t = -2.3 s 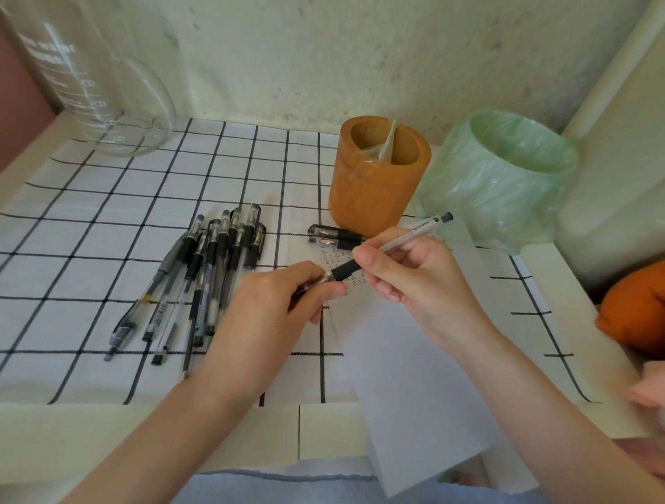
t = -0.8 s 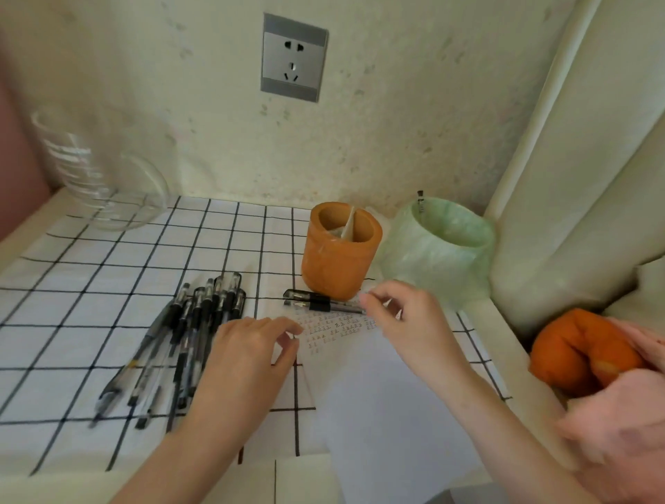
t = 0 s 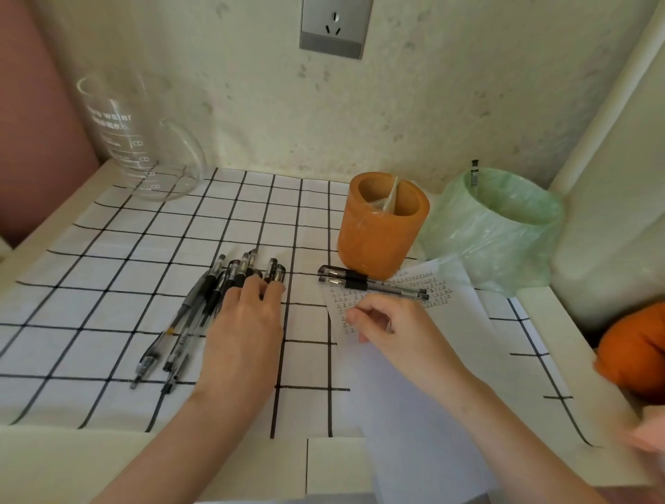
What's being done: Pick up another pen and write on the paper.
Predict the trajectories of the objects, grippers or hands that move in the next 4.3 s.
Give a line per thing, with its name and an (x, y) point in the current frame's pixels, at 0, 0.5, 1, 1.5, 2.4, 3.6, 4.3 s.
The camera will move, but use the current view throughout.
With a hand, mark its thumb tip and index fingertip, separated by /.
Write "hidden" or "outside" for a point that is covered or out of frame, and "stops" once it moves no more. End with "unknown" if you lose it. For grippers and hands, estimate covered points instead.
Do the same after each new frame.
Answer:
clear gel pen with black grip: (277, 276) (321, 280) (385, 288) (391, 286) (425, 297) (418, 286) (417, 286)
left hand: (261, 338)/(272, 299) (306, 300)/(319, 273) (372, 329)/(372, 284) (355, 308)/(362, 316) (380, 387)/(385, 328) (376, 383)/(378, 321) (376, 382)/(378, 322)
right hand: (347, 312)/(348, 326) (341, 315)/(329, 273) (355, 290)/(354, 294) (351, 296)/(360, 312) (366, 285)/(383, 309) (369, 292)/(382, 318) (370, 294)/(382, 320)

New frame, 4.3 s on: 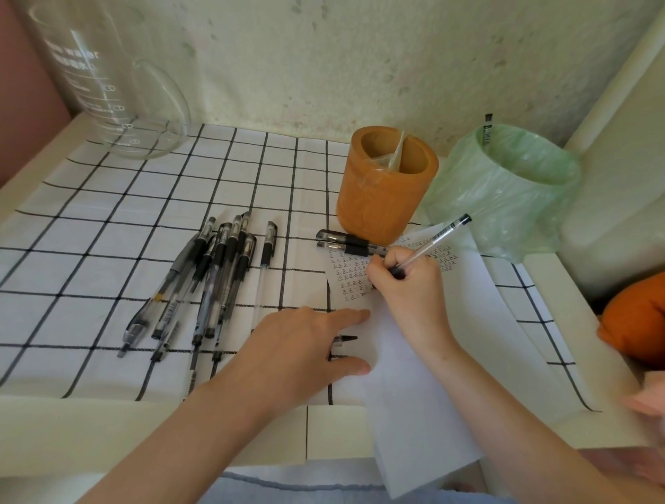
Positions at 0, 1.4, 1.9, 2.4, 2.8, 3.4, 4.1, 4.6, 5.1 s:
clear gel pen with black grip: (426, 248) (429, 249) (384, 259) (386, 253) (435, 212) (367, 254) (341, 251) stops
clear gel pen with black grip: (264, 270) (264, 270) (264, 270) (264, 270) (264, 270) (281, 250) (401, 240) (401, 259) (405, 261)
left hand: (378, 348)/(381, 288) (355, 292)/(342, 222) (350, 288)/(354, 255) (344, 280)/(345, 301) (343, 278)/(327, 285) (268, 277)/(258, 247) (339, 250)/(354, 284) (346, 287)/(367, 292) (371, 279)/(386, 300)
right hand: (371, 259)/(385, 285) (385, 233)/(400, 260) (359, 261)/(350, 278) (356, 258)/(352, 273) (403, 219)/(385, 232) (403, 262)/(391, 247) (363, 261)/(361, 251) (349, 271)/(359, 270) (357, 264)/(373, 281)

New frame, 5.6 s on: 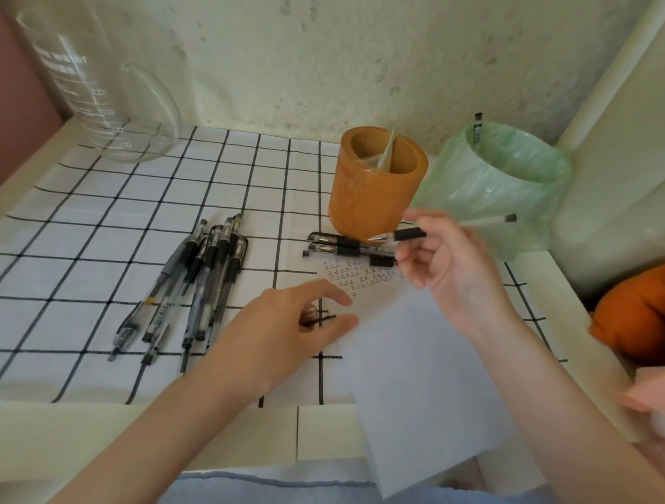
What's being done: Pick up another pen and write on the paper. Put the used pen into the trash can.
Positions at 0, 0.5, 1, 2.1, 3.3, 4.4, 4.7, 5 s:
clear gel pen with black grip: (442, 228) (434, 250) (425, 254) (424, 254) (416, 253) (404, 224) (554, 133) (526, 102)
left hand: (359, 318)/(357, 303) (366, 355)/(369, 296) (364, 351)/(368, 295) (364, 350)/(368, 296) (350, 295)/(336, 217) (361, 270)/(365, 286) (354, 262)/(363, 261) (352, 262)/(364, 259)
right hand: (414, 220)/(402, 222) (368, 246)/(389, 277) (370, 257)/(387, 281) (371, 260)/(389, 281) (374, 237)/(393, 265) (379, 232)/(359, 248) (517, 141)/(500, 160) (504, 117)/(518, 144)

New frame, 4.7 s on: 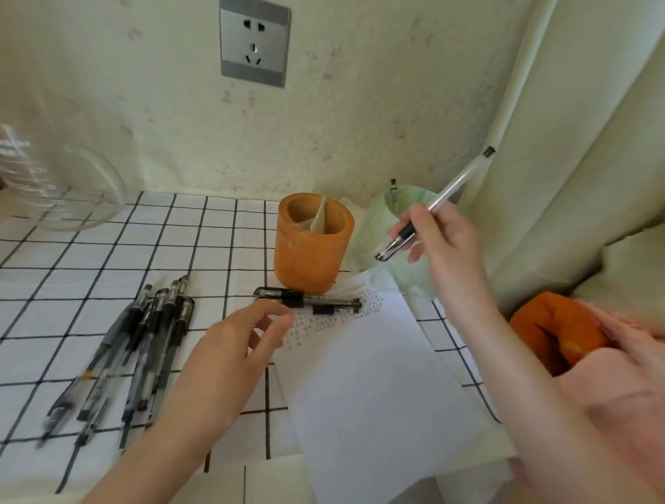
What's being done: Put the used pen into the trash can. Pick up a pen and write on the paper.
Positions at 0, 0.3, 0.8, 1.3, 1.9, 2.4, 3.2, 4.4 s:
clear gel pen with black grip: (434, 205) (423, 174) (386, 200) stops
black-ink gel pen with cap: (169, 353) (169, 353) (169, 353) (221, 369) (281, 388) (319, 303) (345, 292) (355, 302)
left hand: (291, 317)/(301, 314) (290, 316)/(301, 312) (240, 356)/(244, 341) (198, 361)/(220, 305) (283, 339)/(278, 330) (288, 337)/(305, 314) (308, 346)/(305, 317) (320, 388)/(322, 338)
right hand: (414, 208)/(403, 223) (411, 183)/(425, 203) (330, 291)/(327, 297) (300, 329)/(294, 333) (270, 348)/(253, 321) (274, 330)/(283, 330) (317, 289)/(323, 299) (311, 307)/(324, 332)

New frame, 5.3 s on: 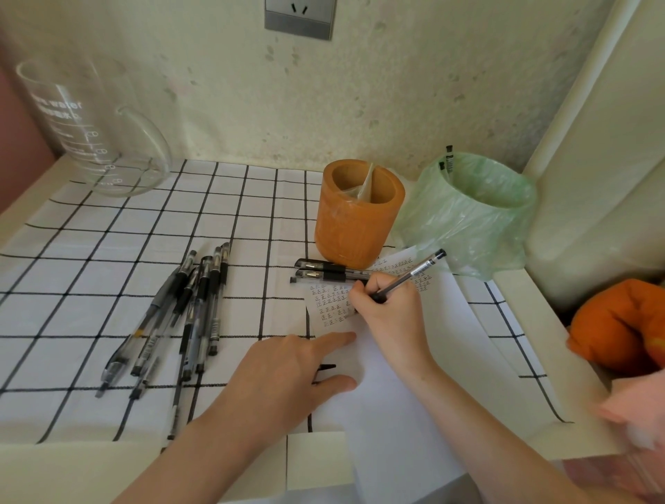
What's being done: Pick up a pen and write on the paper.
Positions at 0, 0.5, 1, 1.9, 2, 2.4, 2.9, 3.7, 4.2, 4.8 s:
black-ink gel pen with cap: (403, 279) (401, 278) (417, 271) (380, 288) (371, 288) (358, 280) (349, 294) (343, 290) (315, 290) (315, 290)
clear gel pen with black grip: (201, 297) (201, 297) (201, 297) (201, 297) (201, 297) (201, 297) (201, 297) (201, 297) (198, 271) (249, 296)
left hand: (362, 365)/(364, 313) (361, 364)/(364, 313) (317, 309)/(330, 272) (342, 322)/(324, 249) (339, 321)/(337, 271) (330, 311)/(337, 316) (317, 308)/(314, 321) (229, 336)/(245, 310) (219, 339)/(220, 299) (264, 302)/(258, 264)
right hand: (356, 285)/(371, 309) (351, 287)/(367, 309) (377, 249)/(367, 282) (344, 275)/(361, 298) (337, 277)/(344, 297) (343, 285)/(330, 295) (330, 295)/(323, 312) (352, 288)/(335, 292) (360, 282)/(341, 289) (357, 281)/(336, 282)

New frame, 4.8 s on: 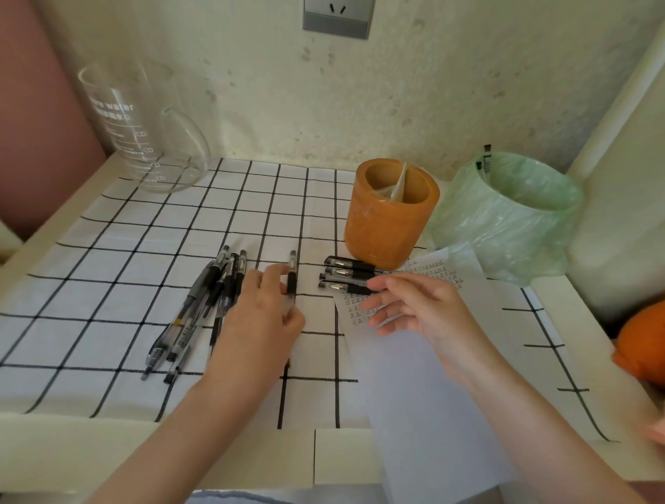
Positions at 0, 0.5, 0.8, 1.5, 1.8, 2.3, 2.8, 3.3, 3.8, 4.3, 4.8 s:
clear gel pen with black grip: (292, 291) (402, 280) (393, 280) (401, 289) (404, 290) (403, 292) (408, 292) (453, 284) (448, 279) (442, 281) (443, 281)
left hand: (295, 298)/(290, 261) (346, 292)/(353, 272) (368, 314)/(381, 301) (386, 308)/(403, 309) (356, 316)/(381, 327) (379, 309)/(386, 327) (394, 320)/(399, 327) (401, 385)/(400, 313) (396, 382)/(392, 313) stops
right hand: (387, 281)/(367, 282) (366, 283)/(355, 277) (362, 291)/(373, 287) (372, 288)/(388, 301) (363, 295)/(377, 305) (369, 296)/(391, 305) (378, 294)/(397, 304) (386, 270)/(411, 299) (392, 278)/(410, 305) stops

